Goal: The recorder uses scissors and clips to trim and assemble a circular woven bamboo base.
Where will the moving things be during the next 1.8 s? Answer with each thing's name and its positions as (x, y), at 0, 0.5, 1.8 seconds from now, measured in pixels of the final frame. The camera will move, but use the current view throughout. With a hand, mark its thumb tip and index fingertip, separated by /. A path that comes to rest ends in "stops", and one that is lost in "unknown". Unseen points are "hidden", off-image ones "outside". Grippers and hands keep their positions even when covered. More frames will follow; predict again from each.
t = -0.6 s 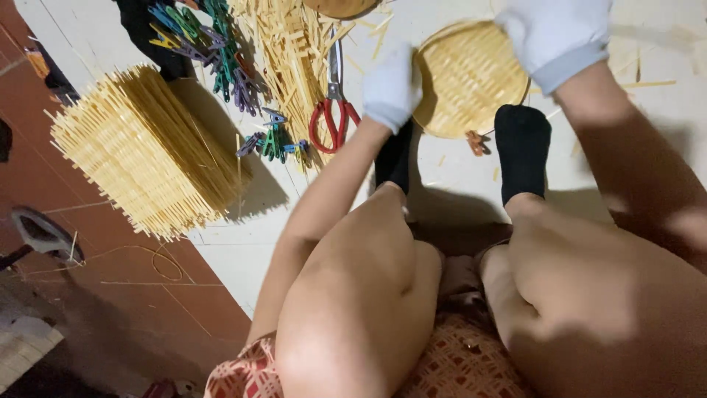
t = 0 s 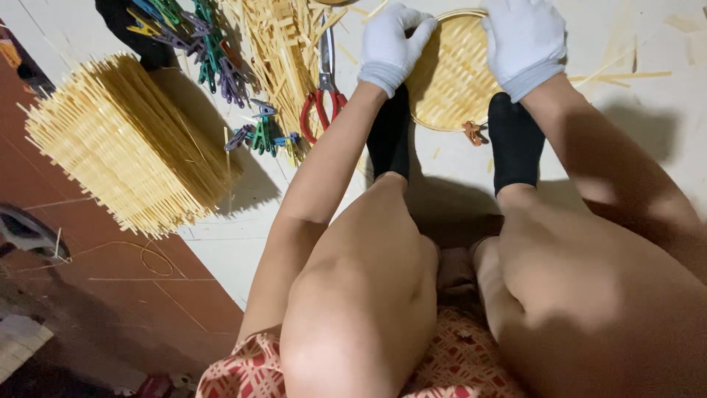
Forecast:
left hand: (432, 24)/(427, 22) (459, 4)/(455, 4) outside
right hand: (490, 27)/(496, 19) (489, 20)/(497, 16) (499, 5)/(507, 8)

